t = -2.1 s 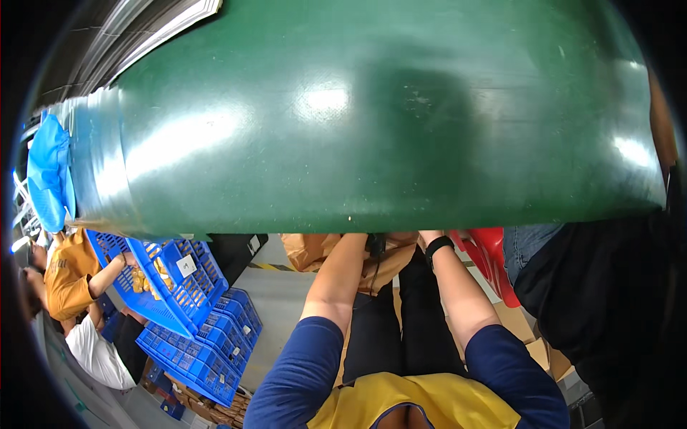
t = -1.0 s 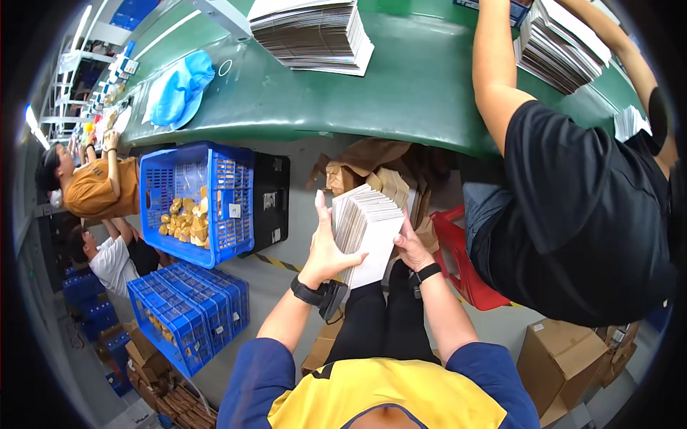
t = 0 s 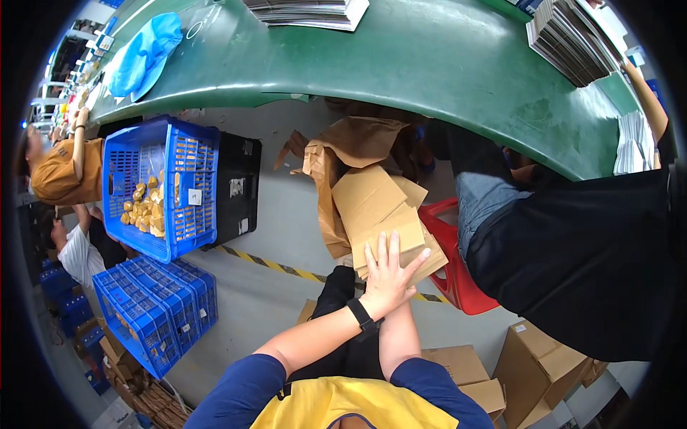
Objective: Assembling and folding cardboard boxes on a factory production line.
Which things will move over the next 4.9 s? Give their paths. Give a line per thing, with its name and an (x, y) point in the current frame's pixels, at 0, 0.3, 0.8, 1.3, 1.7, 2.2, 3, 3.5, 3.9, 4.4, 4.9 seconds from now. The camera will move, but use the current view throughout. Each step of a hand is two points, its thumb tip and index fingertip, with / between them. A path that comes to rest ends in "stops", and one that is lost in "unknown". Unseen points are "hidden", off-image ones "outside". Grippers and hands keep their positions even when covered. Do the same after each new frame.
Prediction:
stack of white and brown cardboard inserts: (395, 245) (371, 217) (328, 205) (314, 206) (315, 210) (317, 213) (309, 215) (275, 234) (366, 34) (398, 76) (370, 85)
left hand: (409, 288)/(423, 251) (372, 252)/(351, 194) (329, 229)/(301, 175) (302, 232)/(299, 201) (307, 229)/(309, 201) (305, 236)/(302, 206) (277, 252)/(292, 198) (241, 269)/(262, 184) (301, 104)/(336, 44) (312, 108)/(341, 80) (320, 90)/(347, 81)

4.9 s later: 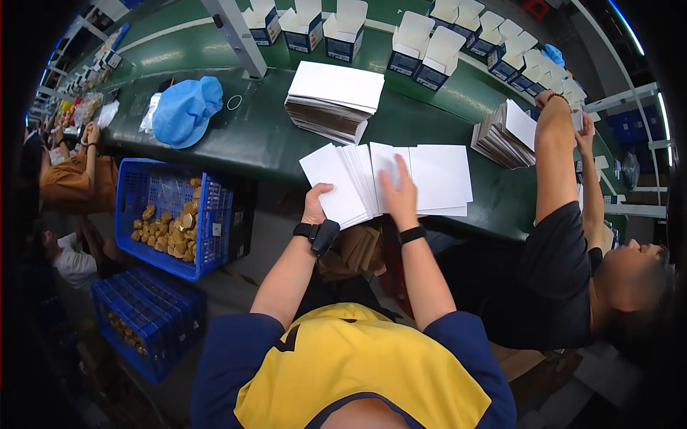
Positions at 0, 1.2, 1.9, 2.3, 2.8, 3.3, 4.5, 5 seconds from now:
stack of white and brown cardboard inserts: (360, 182) (368, 181) (371, 175) (366, 173) (366, 173) (354, 160) (363, 174) (362, 175)
left hand: (332, 185)/(345, 175) (364, 178)/(335, 154) (363, 176)/(344, 156) (361, 172)/(335, 154) (359, 174)/(326, 152) (341, 152)/(384, 148) (350, 183)/(328, 154) (343, 187)/(326, 158)
right hand: (385, 175)/(402, 157) (438, 185)/(448, 175) (441, 171)/(454, 166) (452, 175)/(464, 170) (485, 166)/(497, 158) (440, 172)/(438, 162) (436, 188)/(451, 182) (438, 192)/(459, 173)

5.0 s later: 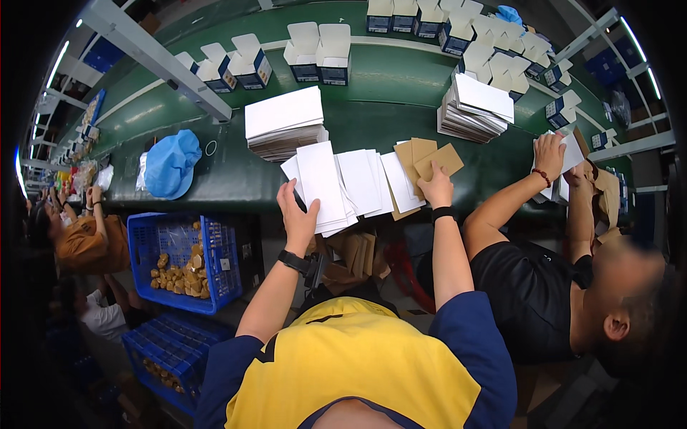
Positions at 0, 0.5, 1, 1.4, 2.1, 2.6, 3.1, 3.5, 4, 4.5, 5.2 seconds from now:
stack of white and brown cardboard inserts: (331, 187) (329, 187) (331, 187) (331, 187) (331, 187) (331, 187) (332, 186) (316, 182) (334, 183) (326, 185) (325, 187)
left hand: (316, 202)/(294, 180) (318, 206)/(302, 183) (307, 218)/(293, 197) (305, 221)/(293, 200) (312, 220)/(297, 200) (324, 196)/(309, 191) (323, 195)/(312, 191) (377, 188)/(345, 147) (313, 171)/(316, 164) (319, 192)/(295, 174) (388, 214)/(378, 217)
right hand: (417, 183)/(433, 159) (420, 191)/(421, 172) (406, 196)/(418, 164) (408, 191)/(420, 163) (460, 193)/(457, 191) (431, 188)/(437, 184) (434, 178)/(440, 181) (432, 189)/(434, 175) (345, 203)/(345, 197) (390, 178)/(407, 162) (413, 169)/(425, 149)

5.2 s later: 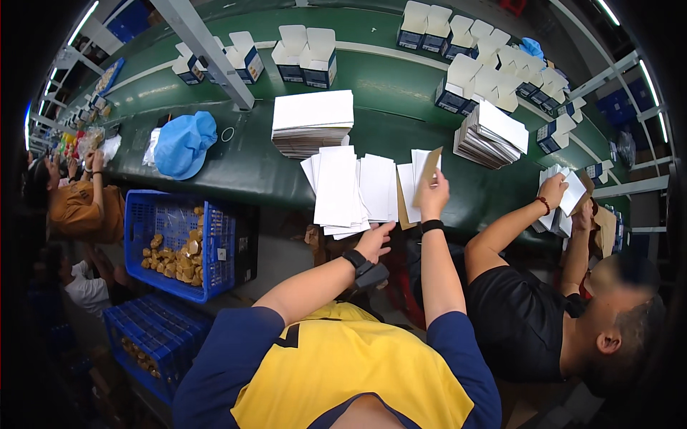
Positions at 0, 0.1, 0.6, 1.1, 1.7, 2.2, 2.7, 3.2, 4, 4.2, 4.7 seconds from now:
stack of white and brown cardboard inserts: (341, 189) (341, 189) (341, 189) (341, 189) (341, 189) (345, 188) (341, 199) (356, 194) (487, 413) (547, 392) (586, 355)
left hand: (396, 224)/(383, 227) (389, 215)/(382, 222) (410, 222)/(408, 225) (415, 236)/(414, 230) (398, 256)/(398, 244) (340, 191)/(326, 185) (341, 204)/(342, 191) (334, 196)/(342, 192) (452, 416)/(462, 383) (516, 415)/(529, 383) (582, 360)/(579, 344)
right hand: (423, 184)/(437, 167) (436, 185)/(444, 165) (421, 197)/(447, 193) (445, 204)/(459, 199) (425, 202)/(431, 197) (385, 187)/(391, 184) (396, 197)/(409, 189) (355, 203)/(361, 184) (471, 426)/(514, 411) (516, 409)/(536, 388) (577, 363)/(578, 357)

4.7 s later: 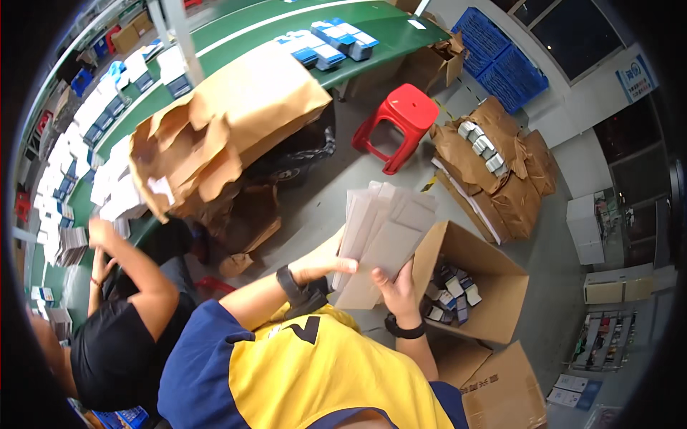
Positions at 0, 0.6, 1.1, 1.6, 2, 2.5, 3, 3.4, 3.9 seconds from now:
stack of white and brown cardboard inserts: (381, 241) (432, 71) (394, 17) (371, 11) (405, 19) stops
blue printed carton: (346, 34) (346, 34) (346, 34) (346, 34) (346, 34) (346, 34) (346, 34) (323, 50) (330, 45)
left hand: (358, 272)/(368, 226) (433, 79)/(410, 60) (400, 18)/(374, 15) (376, 12)/(354, 17) (406, 16)/(391, 20) (403, 19)/(398, 22) (361, 29)/(353, 21) (325, 56)/(299, 40) (321, 52)/(294, 34)
right hand: (375, 275)/(395, 244) (438, 95)/(424, 96) (409, 24)/(395, 34) (382, 13)/(374, 24) (412, 20)/(406, 29) (407, 21)/(402, 23) (432, 16)/(427, 13) (400, 40)/(393, 37) (351, 51)/(335, 46)

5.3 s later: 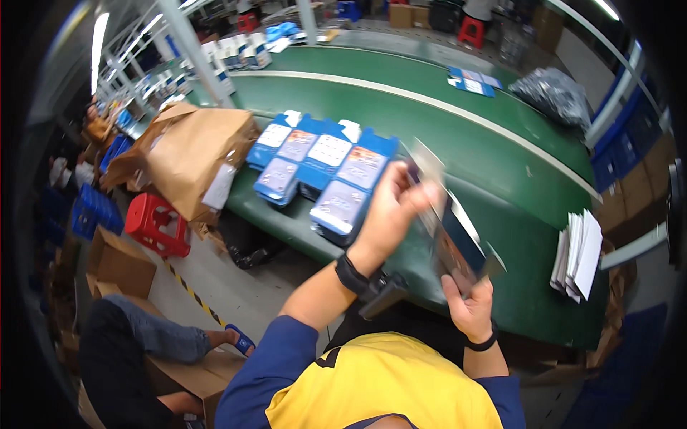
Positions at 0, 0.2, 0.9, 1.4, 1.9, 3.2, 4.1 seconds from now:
blue printed carton: (453, 231) (498, 284) (508, 287) (493, 277) (493, 284) (501, 285) (552, 186)
left hand: (428, 189)/(423, 172) (494, 260)/(497, 229) (482, 291)/(508, 250) (473, 298)/(481, 279) (472, 298)/(492, 286) (495, 295)/(502, 233) (321, 180)/(313, 138)
right hand: (444, 280)/(452, 251) (473, 335)/(526, 260) (511, 347)/(540, 260) (543, 308)/(529, 243) (508, 304)/(513, 281) (555, 295)/(522, 239) (545, 209)/(555, 194)

